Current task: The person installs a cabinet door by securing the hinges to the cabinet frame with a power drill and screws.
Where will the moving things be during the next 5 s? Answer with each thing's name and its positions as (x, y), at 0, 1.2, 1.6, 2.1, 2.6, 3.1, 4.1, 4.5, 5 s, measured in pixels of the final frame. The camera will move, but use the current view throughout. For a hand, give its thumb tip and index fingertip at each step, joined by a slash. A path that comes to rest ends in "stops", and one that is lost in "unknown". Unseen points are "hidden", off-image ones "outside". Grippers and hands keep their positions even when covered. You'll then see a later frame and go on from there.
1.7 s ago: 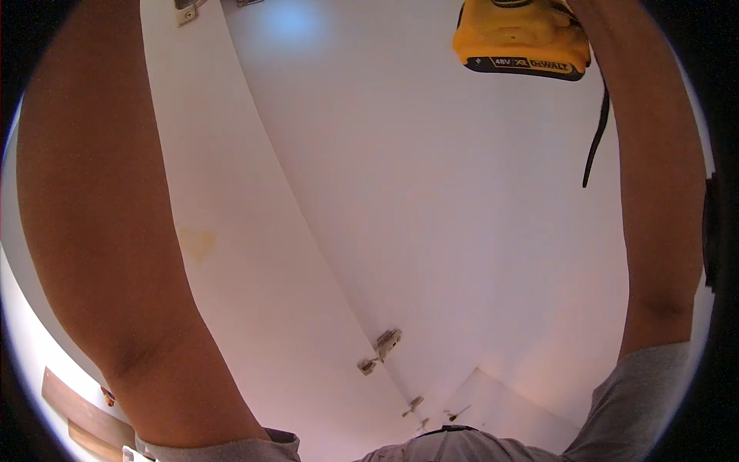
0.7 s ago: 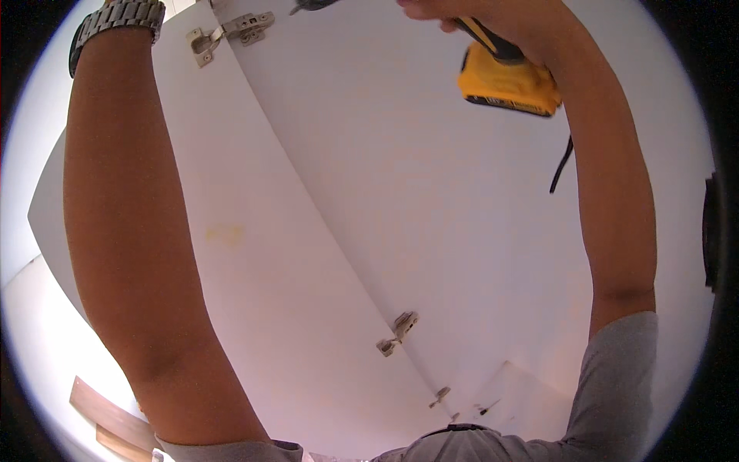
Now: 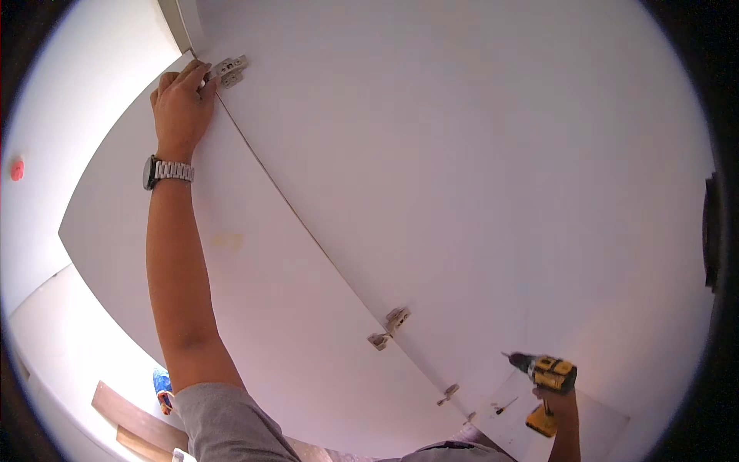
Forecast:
yellow and black cordless drill: (550, 381) (548, 444) outside outside outside outside outside outside outside
tall cabinet door, white and light wood: (231, 283) (408, 414) stops
left hand: (210, 75)/(207, 69) (405, 460)/(398, 457) outside outside outside outside (484, 421)/(483, 425) (484, 414)/(482, 420) (480, 421)/(478, 421)
right hand: (535, 392)/(544, 373) (537, 458)/(542, 448) outside outside outside outside outside outside outside

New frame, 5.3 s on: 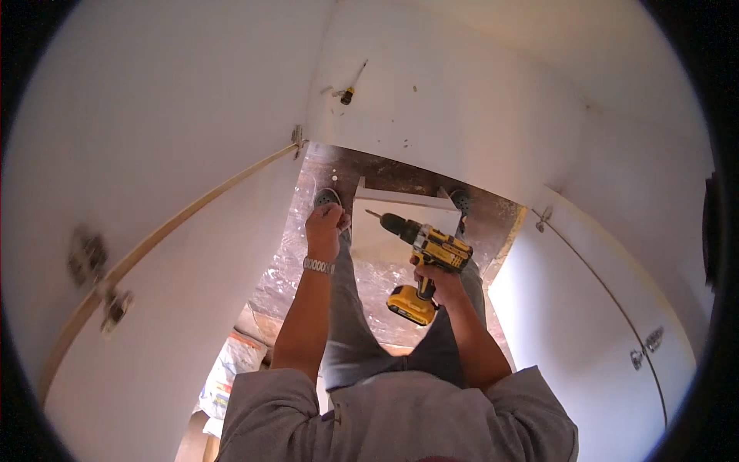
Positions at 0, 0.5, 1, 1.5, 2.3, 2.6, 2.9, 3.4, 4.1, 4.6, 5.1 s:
yellow and black cordless drill: (431, 254) (436, 277) (359, 275) (326, 243) (339, 207) (341, 208) (348, 206) (362, 201) (365, 219) (314, 203) (337, 202)
small metal screw: (331, 155) (299, 241) (173, 246) (156, 215) (167, 196) (172, 190) (176, 183) (183, 169) (190, 165) hidden hidden
left hand: (339, 204)/(341, 207) (277, 228)/(290, 227) (171, 240)/(183, 231) (160, 223)/(162, 199) (156, 201)/(161, 178) (156, 196)/(164, 173) (182, 235)/(184, 212) (222, 318)/(221, 294) (333, 315)/(327, 309) (337, 305)/(331, 297) (341, 324)/(339, 318)
right hand: (420, 271)/(419, 255) (412, 311)/(408, 280) (358, 317)/(352, 299) (319, 289)/(311, 258) (328, 255)/(325, 232) (326, 254)/(320, 230) (329, 248)/(321, 228) (342, 244)/(335, 233) (348, 243)/(329, 206) (340, 238)/(328, 219) (336, 262)/(325, 236)

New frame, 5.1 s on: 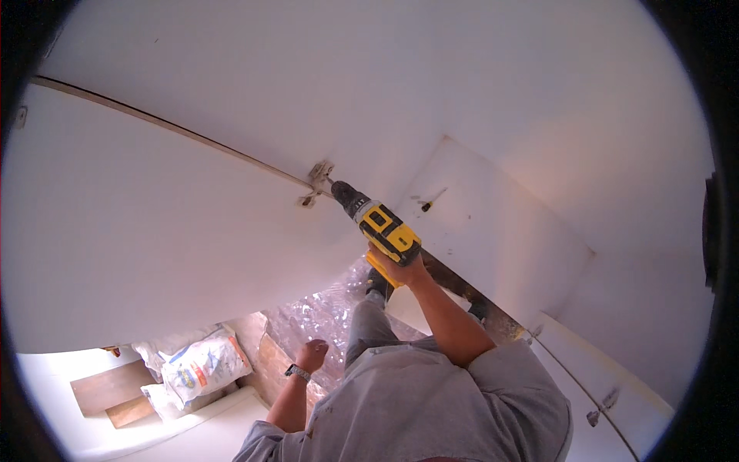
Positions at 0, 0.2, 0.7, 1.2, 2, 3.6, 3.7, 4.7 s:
yellow and black cordless drill: (381, 226) (375, 223) (375, 220) (376, 219) (372, 220) (368, 215) stops
left hand: (326, 346)/(325, 343) (331, 344)/(330, 342) (326, 343)/(325, 341) (329, 342)/(328, 339) (356, 199)/(359, 198) (355, 192)/(353, 188) stops
right hand: (369, 252)/(369, 240) (364, 249)/(364, 234) (366, 240)/(366, 230) (367, 241)/(367, 231) (365, 251)/(367, 230) (387, 229)/(387, 208) (388, 228)/(388, 207) (374, 234)/(372, 217)

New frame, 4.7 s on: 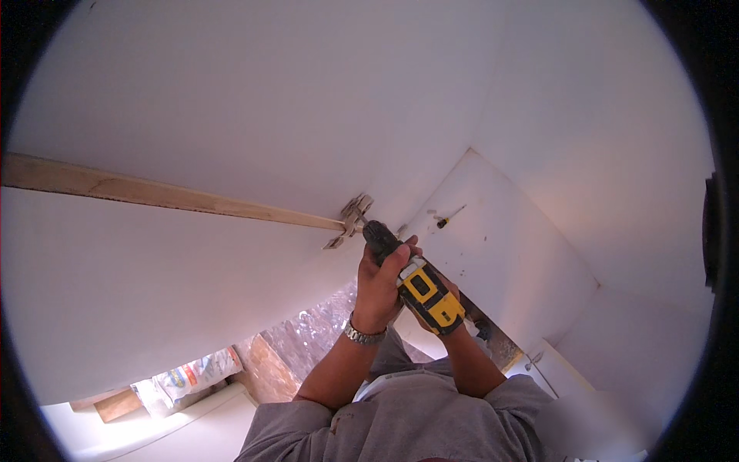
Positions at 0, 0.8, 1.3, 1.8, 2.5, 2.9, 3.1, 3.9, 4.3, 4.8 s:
yellow and black cordless drill: (420, 285) (417, 289) (467, 314) (508, 281) (505, 261) stops
tall cabinet door, white and light wood: (167, 289) (167, 289) (167, 289) (167, 289) (167, 289) (167, 289) (167, 289) (167, 289) (166, 312) hidden
small white wooden step stool: (420, 340) (420, 340) (420, 340) (420, 340) (421, 339) (388, 380) (388, 403) (326, 425) stops
left hand: (402, 247)/(390, 230) (400, 253)/(382, 225) (440, 291)/(440, 281) (405, 323)/(398, 321) (417, 312)/(412, 303) (361, 371)/(353, 368) (402, 363)/(400, 357) (204, 396)/(211, 391) (122, 361)/(128, 335) (162, 388)/(160, 376)
right hand: (413, 288)/(414, 269) (416, 272)/(415, 246) (446, 330)/(454, 315) (509, 280)/(508, 279) (466, 294)/(472, 291) (408, 362)/(416, 347) (399, 382)/(402, 379) (532, 364)/(535, 366) (507, 379)/(505, 382) (496, 413)/(494, 413)

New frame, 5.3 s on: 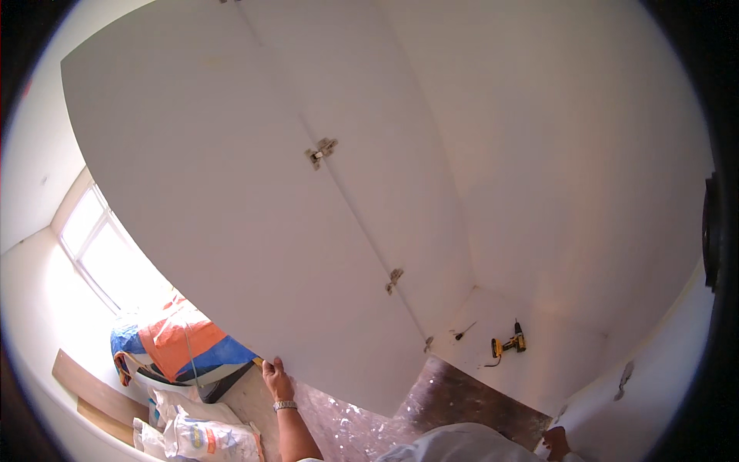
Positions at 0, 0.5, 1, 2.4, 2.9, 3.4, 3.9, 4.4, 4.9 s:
tall cabinet door, white and light wood: (237, 214) (235, 215) (269, 227) (493, 144) (503, 196) (508, 243) (505, 257) (493, 267) (462, 225)
left hand: (277, 357)/(280, 361) (289, 367)/(290, 367) (305, 373)/(302, 376) (363, 438)/(363, 435) (359, 453)/(354, 453) outside outside (381, 452)/(379, 454) outside
right hand: (543, 431)/(542, 437) (542, 427)/(541, 431) (545, 423)/(547, 424) (410, 360)/(425, 347) (455, 333)/(475, 317) (489, 314)/(508, 304) (497, 303)/(514, 292) (487, 308)/(496, 294) (490, 304)/(495, 287)

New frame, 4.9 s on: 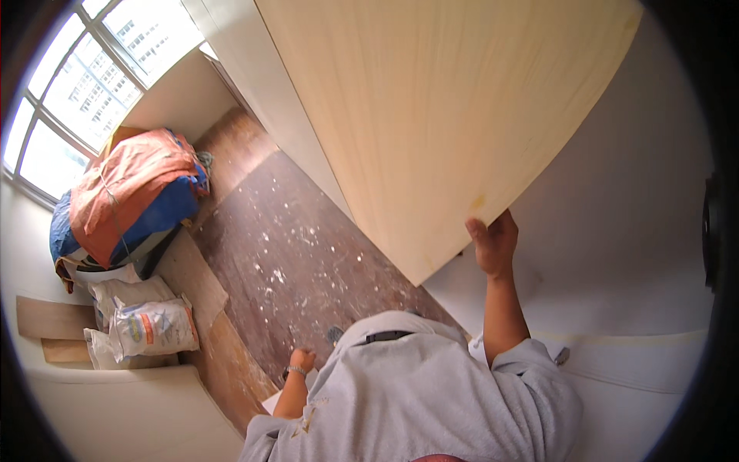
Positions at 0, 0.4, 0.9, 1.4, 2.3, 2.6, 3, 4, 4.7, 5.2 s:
tall cabinet door, white and light wood: (439, 98) (422, 39) outside outside (427, 83) (430, 111) (433, 117) (441, 106) (413, 49) outside
right hand: (471, 221)/(480, 198) (470, 213)/(477, 191) (457, 210)/(460, 196) (458, 210)/(457, 196) (451, 212)/(452, 202) stops

